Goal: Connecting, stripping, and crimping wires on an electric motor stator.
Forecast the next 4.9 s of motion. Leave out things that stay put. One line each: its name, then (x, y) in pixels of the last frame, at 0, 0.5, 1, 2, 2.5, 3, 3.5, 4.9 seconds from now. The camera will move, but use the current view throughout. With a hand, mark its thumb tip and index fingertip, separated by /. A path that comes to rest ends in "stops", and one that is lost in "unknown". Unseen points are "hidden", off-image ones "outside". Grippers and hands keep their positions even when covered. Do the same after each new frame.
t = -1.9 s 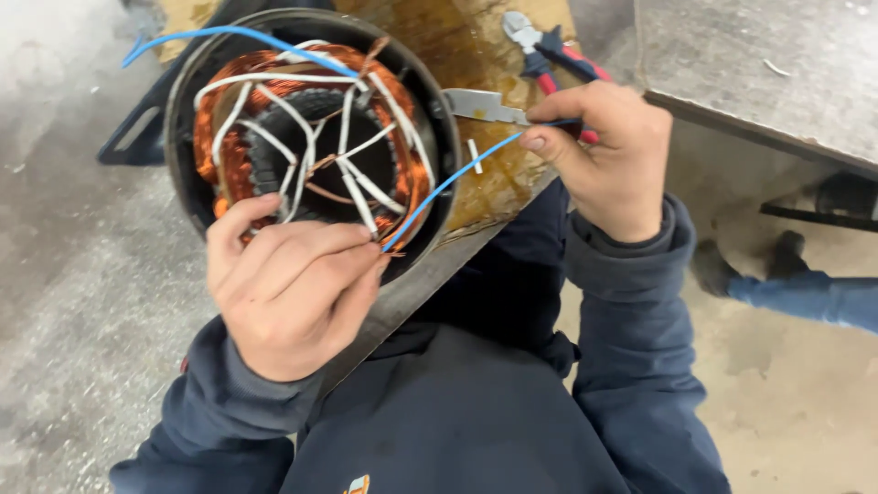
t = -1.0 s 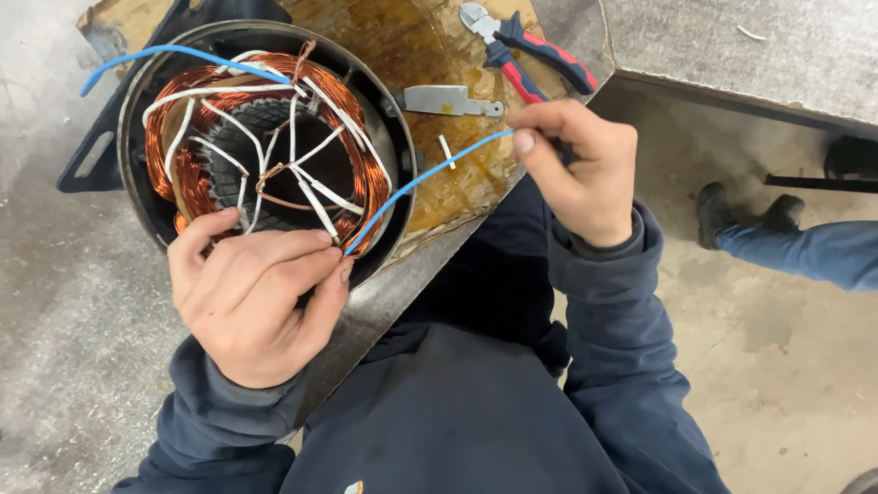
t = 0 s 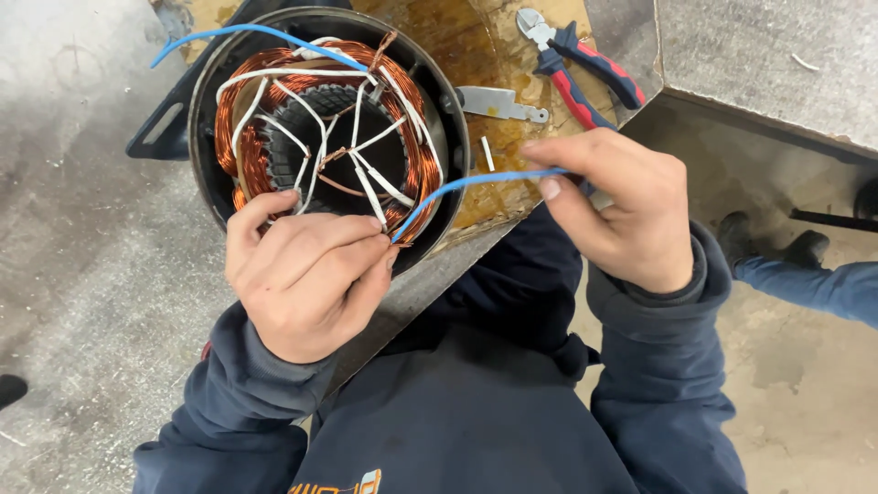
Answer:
loose blue wire with stripped copper end: (468, 180) (440, 155) (433, 166) (435, 160) (481, 313) (525, 326) (572, 284) (593, 288)
left hand: (387, 243)/(378, 243) (390, 246)/(382, 243) (395, 241)/(386, 240) (400, 228)/(394, 228) (401, 322)/(388, 312) (490, 351)/(488, 340) (550, 283)/(555, 268) (597, 258)/(597, 269)
right hand: (551, 173)/(536, 144) (478, 133)/(493, 121) (469, 145)/(501, 138) (487, 137)/(518, 118) (584, 314)/(575, 308) (559, 294)/(558, 294) (565, 295)/(559, 275) (601, 299)/(584, 341)

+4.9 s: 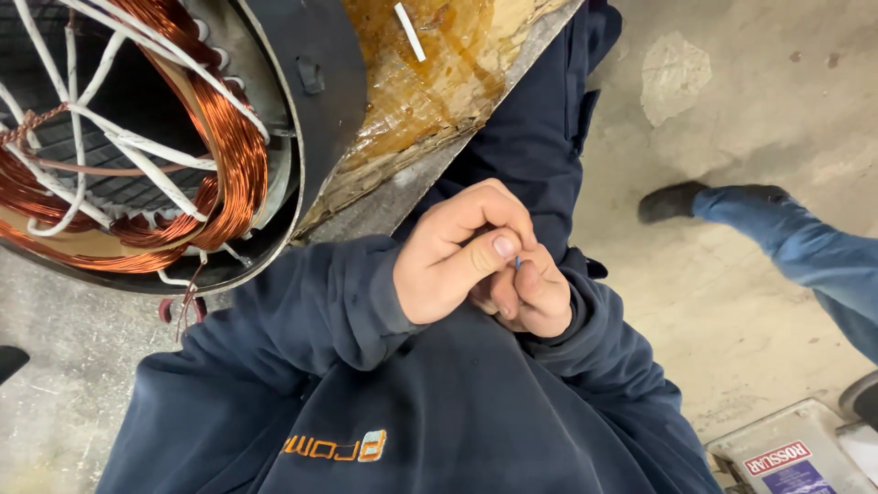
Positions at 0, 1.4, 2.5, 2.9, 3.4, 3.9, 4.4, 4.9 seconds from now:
loose blue wire with stripped copper end: (517, 262) (527, 281) (536, 252) (540, 237) (522, 208) (532, 230) (529, 231) (523, 233)
left hand: (510, 236)/(516, 246) (569, 181)/(556, 202) (541, 243)/(554, 238) (529, 250)/(537, 238) (512, 224)/(507, 206) (514, 229)/(520, 247) (517, 242)/(515, 229) (515, 238)/(498, 226)
right hand: (533, 271)/(510, 313) (545, 282)/(523, 330) (553, 247)/(502, 266) (575, 246)/(572, 222) (543, 194)/(540, 195) (535, 208)/(546, 205) (574, 219)/(554, 212) (538, 224)/(543, 243)

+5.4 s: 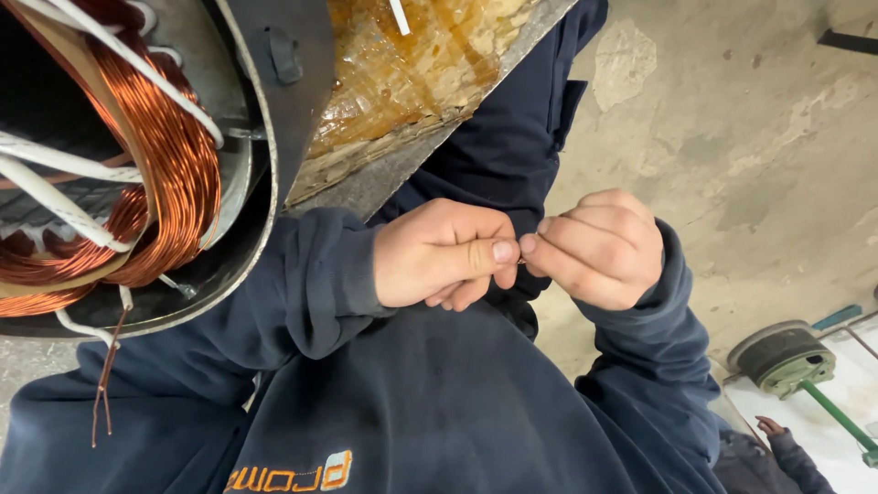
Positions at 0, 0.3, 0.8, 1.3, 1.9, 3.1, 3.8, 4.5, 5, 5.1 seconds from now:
loose blue wire with stripped copper end: (521, 259) (529, 238) (525, 230) (527, 231) (525, 226) (517, 236) (528, 234) (565, 229) (588, 225) (573, 223)
small red-handled needle-nose pliers: (86, 344) (86, 344) (86, 344) (86, 344) (86, 344) (86, 344) (86, 344) (86, 344) (97, 235) (104, 251)
left hand: (512, 246)/(499, 284) (510, 237)/(504, 245) (517, 231)/(499, 237) (509, 225)/(503, 243) (516, 239)/(505, 228) (511, 244)/(504, 240) (506, 248)/(499, 238) (484, 230)/(504, 216) (503, 221)/(521, 207) (517, 219)/(535, 205)
right hand: (513, 245)/(528, 238) (573, 253)/(549, 229) (536, 221)/(539, 222) (632, 242)/(595, 196) (572, 212)/(580, 219) (532, 232)/(531, 220) (588, 205)/(569, 198) (233, 355)/(179, 339) (182, 269)/(104, 229) (160, 262)/(106, 235)

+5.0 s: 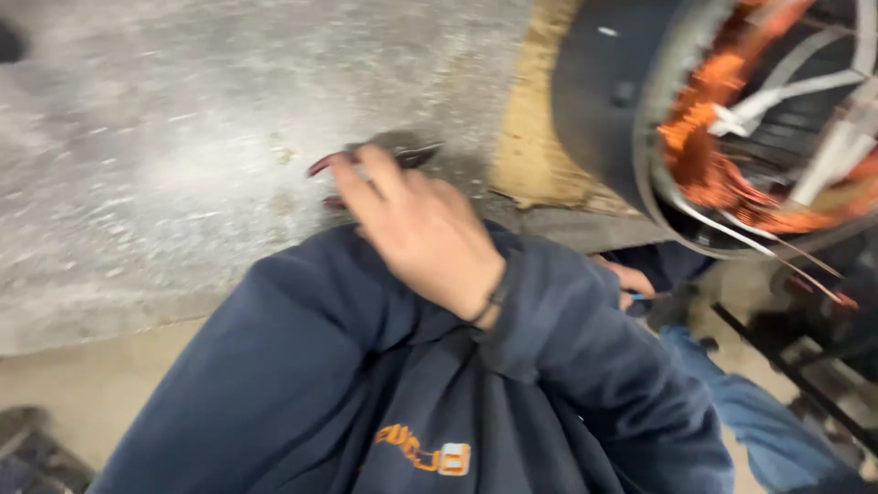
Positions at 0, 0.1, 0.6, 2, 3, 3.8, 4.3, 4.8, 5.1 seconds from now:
loose blue wire with stripped copper end: (638, 296) (620, 293) (579, 279) (600, 277) (611, 280) (607, 274) (605, 272) (615, 275) (613, 277)
small red-handled needle-nose pliers: (368, 161) (346, 177) (308, 259) (617, 264) (617, 264) (616, 287) (651, 309) (631, 286) (632, 281)
left hand: (567, 276)/(579, 270) (575, 278)/(587, 273) (571, 285)/(575, 282) (604, 279)/(600, 286) (609, 281)/(602, 286) (606, 278)/(607, 276) stops
right hand: (361, 220)/(335, 157) (343, 206)/(318, 163) (345, 262)/(334, 247) (604, 287)/(608, 276) (684, 280)/(686, 262) (591, 288)/(632, 262) (604, 331)/(621, 301) (605, 296)/(609, 283) (615, 297)/(621, 266)

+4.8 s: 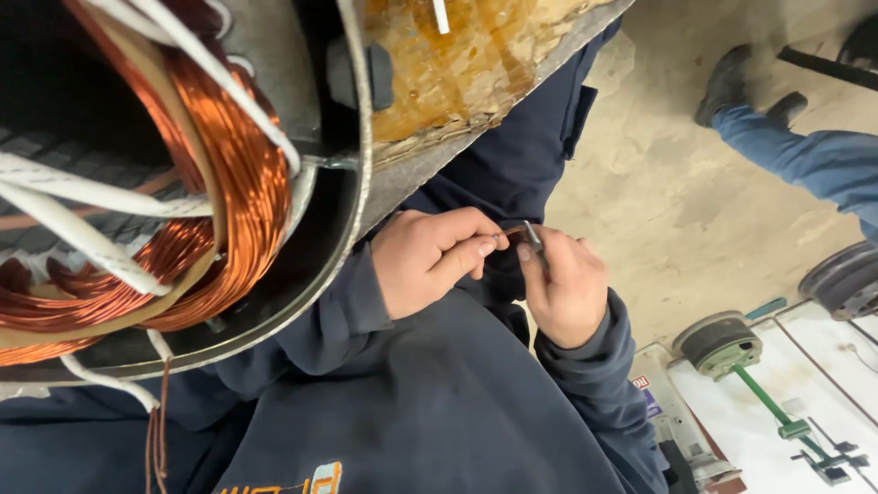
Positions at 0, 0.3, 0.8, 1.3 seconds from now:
loose blue wire with stripped copper end: (503, 236) (499, 241) (499, 242) (505, 269)
small red-handled needle-nose pliers: (535, 243) (521, 244) (517, 248) (508, 284)
left hand: (488, 242)/(500, 240) (489, 245)/(498, 243) (495, 249)/(496, 244) (503, 281)/(475, 280)
right hand: (524, 247)/(525, 231) (530, 252)/(525, 213) (527, 255)/(524, 214) (485, 277)/(487, 272)

